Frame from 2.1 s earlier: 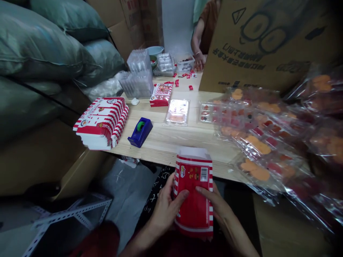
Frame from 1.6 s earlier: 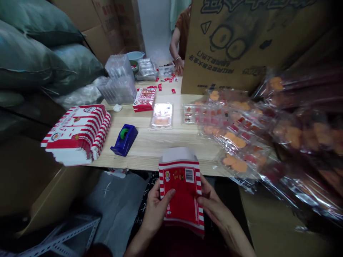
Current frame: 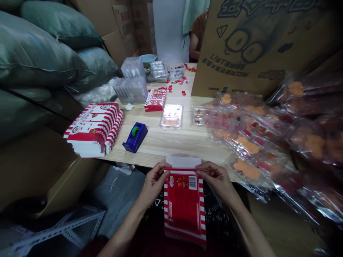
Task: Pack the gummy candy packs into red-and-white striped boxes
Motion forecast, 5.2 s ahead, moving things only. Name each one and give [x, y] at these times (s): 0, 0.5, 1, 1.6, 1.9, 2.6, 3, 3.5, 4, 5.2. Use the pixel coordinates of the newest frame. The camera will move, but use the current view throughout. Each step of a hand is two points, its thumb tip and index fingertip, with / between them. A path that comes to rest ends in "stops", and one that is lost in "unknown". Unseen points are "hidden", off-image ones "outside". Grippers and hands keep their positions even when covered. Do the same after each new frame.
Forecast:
red-and-white striped candy box: [184, 201] [183, 209] [186, 210] [186, 209] [187, 207] [186, 211] [187, 212] [186, 212] [185, 209] [186, 200]
left hand: [169, 173]/[171, 170] [167, 172]/[166, 176] [172, 180]/[179, 174] [179, 178]/[184, 172] [179, 175]/[185, 171] [178, 180]/[183, 177] [175, 189]/[182, 174] [174, 185]/[182, 178] [170, 184]/[178, 177] [130, 139]/[127, 143]
right hand: [196, 173]/[197, 172] [193, 174]/[193, 174] [196, 178]/[190, 174] [192, 176]/[187, 171] [191, 175]/[186, 172] [194, 180]/[186, 176] [197, 185]/[189, 178] [197, 185]/[189, 178] [195, 183]/[188, 180] [202, 183]/[195, 176]

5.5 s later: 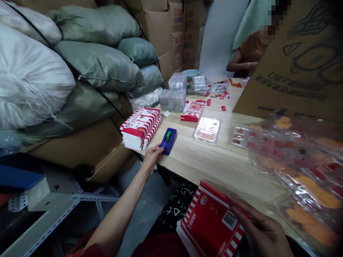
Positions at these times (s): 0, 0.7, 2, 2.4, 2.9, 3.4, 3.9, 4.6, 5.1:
red-and-white striped candy box: [212, 223] [209, 205] [221, 193] [225, 172] [226, 163] [229, 163] [229, 163] [222, 168] [222, 178]
clear gummy candy pack: [207, 129] [207, 129] [207, 129] [208, 128] [208, 122] [221, 160] [175, 175] [178, 160] [180, 172]
left hand: [165, 147]/[163, 150] [208, 191]/[192, 170] [212, 182]/[212, 179] [210, 140]/[205, 135] [209, 128]/[204, 127] [196, 163]/[196, 157] [167, 172]/[167, 164] [171, 158]/[167, 151] [172, 169]/[173, 158]
right hand: [235, 211]/[228, 199] [216, 209]/[210, 200] [258, 196]/[255, 186] [255, 185]/[256, 178] [254, 179]/[256, 170] [237, 182]/[237, 168] [203, 205]/[202, 181] [220, 187]/[219, 153] [225, 199]/[215, 160]

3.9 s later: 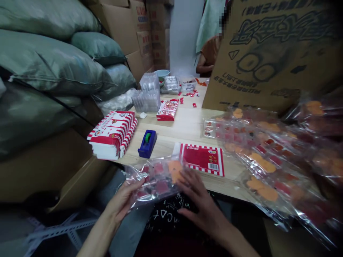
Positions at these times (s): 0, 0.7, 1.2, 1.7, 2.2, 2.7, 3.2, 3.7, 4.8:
red-and-white striped candy box: [200, 158] [197, 161] [197, 170] [198, 170] [197, 168] [195, 167] [188, 169] [184, 204] [196, 216]
clear gummy candy pack: [155, 179] [156, 161] [160, 173] [159, 171] [168, 165] [165, 161] [162, 161] [177, 173] [195, 202]
left hand: [145, 180]/[146, 170] [148, 163]/[145, 156] [152, 174]/[152, 162] [151, 169]/[155, 158] [165, 161]/[161, 155] [164, 157]/[162, 152] [162, 161]/[163, 161] [173, 182]/[181, 181] unknown
right hand: [184, 202]/[180, 180] [198, 179]/[193, 147] [203, 188]/[190, 155] [202, 186]/[190, 156] [199, 184]/[191, 154] [195, 183]/[188, 153] [188, 186]/[183, 154] [176, 215]/[201, 179] [208, 199]/[203, 193]

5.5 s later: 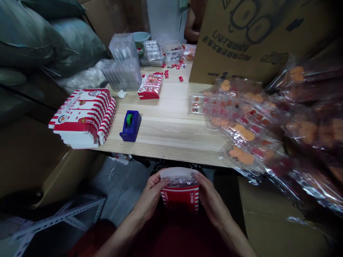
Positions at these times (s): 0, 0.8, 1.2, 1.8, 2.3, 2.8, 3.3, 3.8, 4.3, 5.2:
clear gummy candy pack: [180, 183] [181, 182] [183, 178] [182, 176] [183, 175] hidden hidden hidden hidden hidden
left hand: [172, 178]/[175, 169] [172, 177]/[173, 171] [173, 174]/[177, 168] [173, 173]/[176, 169] [172, 176]/[180, 170] [172, 177]/[181, 175] [176, 175]/[182, 166] [177, 175]/[183, 170] [168, 188]/[181, 183] [176, 193]/[186, 182]
right hand: [196, 173]/[191, 171] [192, 174]/[189, 175] [204, 171]/[196, 172] [199, 172]/[193, 169] [195, 173]/[189, 169] [201, 177]/[191, 175] [194, 175]/[187, 167] [195, 175]/[189, 171] [196, 191]/[185, 183] [198, 197]/[186, 180]

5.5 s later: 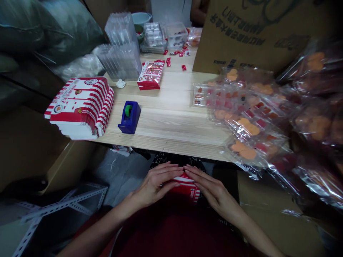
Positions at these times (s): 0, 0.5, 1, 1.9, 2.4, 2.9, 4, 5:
red-and-white striped candy box: [184, 188] [186, 186] [182, 186] [187, 182] [181, 179] [174, 177] [163, 182] [160, 183]
left hand: [178, 186]/[186, 173] [180, 183]/[187, 174] [169, 175]/[172, 170] [135, 133]/[118, 126] [120, 119]/[117, 123] [114, 127]/[111, 134] [158, 169]/[142, 153] [159, 170]/[149, 157]
right hand: [197, 186]/[186, 172] [195, 183]/[186, 174] [198, 181]/[190, 176] [205, 175]/[198, 169] unknown

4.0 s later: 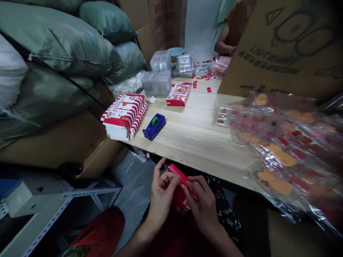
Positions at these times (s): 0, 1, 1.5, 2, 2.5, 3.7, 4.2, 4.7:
red-and-white striped candy box: [182, 188] [179, 190] [184, 191] [187, 198] [191, 178] [179, 88] stops
red-and-white striped candy box: [122, 111] [122, 111] [122, 111] [122, 111] [122, 111] [122, 111] [120, 113] [156, 103]
left hand: [179, 176]/[165, 159] [177, 178]/[169, 164] [182, 176]/[183, 176] [175, 182]/[179, 180] [178, 225]/[197, 231] [172, 87]/[169, 87] [129, 113]/[120, 114] [132, 114]/[137, 111]
right hand: [187, 186]/[185, 189] [187, 186]/[179, 178] [194, 183]/[187, 177] [193, 187]/[187, 182] [232, 179]/[205, 174] unknown

